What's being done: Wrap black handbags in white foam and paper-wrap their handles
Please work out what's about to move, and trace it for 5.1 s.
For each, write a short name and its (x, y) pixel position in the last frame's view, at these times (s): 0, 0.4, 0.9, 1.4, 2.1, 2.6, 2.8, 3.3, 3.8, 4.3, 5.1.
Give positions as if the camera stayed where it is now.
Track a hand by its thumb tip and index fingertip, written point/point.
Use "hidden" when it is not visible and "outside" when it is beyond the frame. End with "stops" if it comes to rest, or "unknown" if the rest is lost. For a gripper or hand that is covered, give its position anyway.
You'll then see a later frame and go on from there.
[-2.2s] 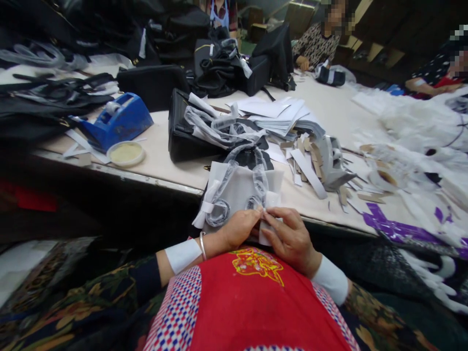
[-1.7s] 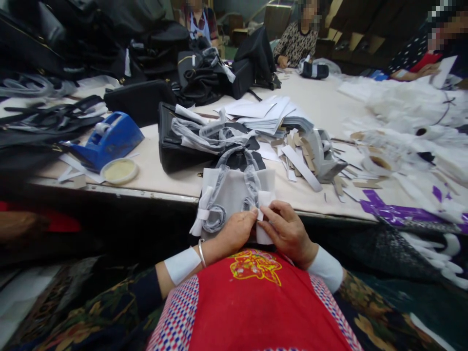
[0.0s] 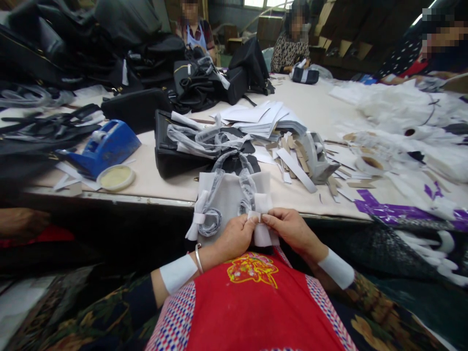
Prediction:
right hand: (261, 216)/(265, 227) (261, 213)/(266, 227) (261, 215)/(265, 226) (259, 217)/(265, 226) (292, 193)/(288, 191) unknown

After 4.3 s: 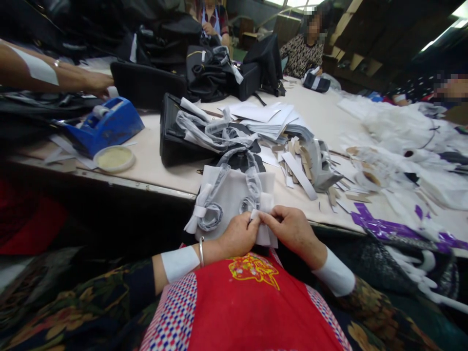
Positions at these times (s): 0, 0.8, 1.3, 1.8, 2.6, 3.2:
left hand: (260, 217)/(262, 225) (261, 219)/(261, 228) (264, 220)/(262, 229) (265, 220)/(268, 226) (261, 216)/(260, 218) (253, 203)/(244, 190)
right hand: (260, 214)/(269, 225) (268, 221)/(259, 222) (266, 219)/(257, 217) (262, 216)/(262, 216) (275, 225)/(272, 214) (271, 212)/(262, 199)

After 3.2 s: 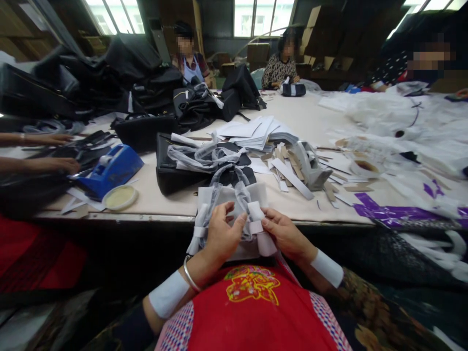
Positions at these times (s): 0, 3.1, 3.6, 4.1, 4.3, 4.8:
black handbag with white foam and wrapped straps: (233, 214) (230, 201) (233, 198) (233, 223) stops
right hand: (260, 221)/(253, 209) (276, 230)/(271, 227) (276, 229)/(271, 226) (273, 228)/(270, 235) (267, 233)/(262, 238) (270, 237)/(263, 236)

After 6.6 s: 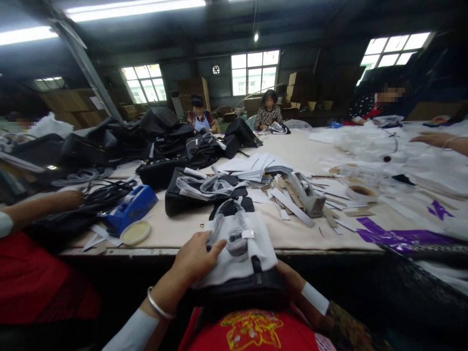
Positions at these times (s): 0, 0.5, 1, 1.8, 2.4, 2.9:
black handbag with white foam and wrapped straps: (237, 253) (263, 242) (241, 251) (249, 253) (252, 259) (251, 258)
right hand: (264, 266)/(250, 258) (310, 239)/(261, 222) (258, 239)/(250, 229) (244, 254)/(245, 228) (250, 249)/(248, 235) (271, 224)/(273, 233)

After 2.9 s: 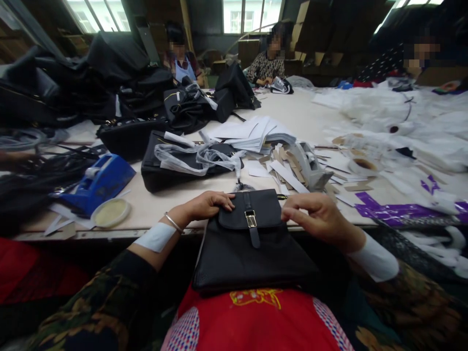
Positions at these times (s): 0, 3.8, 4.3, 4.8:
black handbag with white foam and wrapped straps: (250, 242) hidden (245, 236) (242, 231)

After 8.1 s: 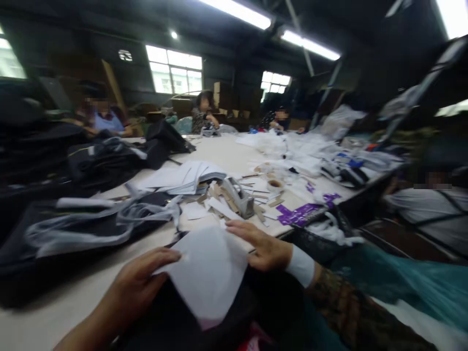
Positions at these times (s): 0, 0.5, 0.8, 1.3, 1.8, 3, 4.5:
black handbag with white foam and wrapped straps: (205, 312) (201, 309) (198, 308) (195, 305) (175, 314) (182, 315) (182, 315)
thin white wrapping sheet: (208, 271) (234, 272) (250, 272) (275, 272) (225, 271) (177, 270) (180, 268)

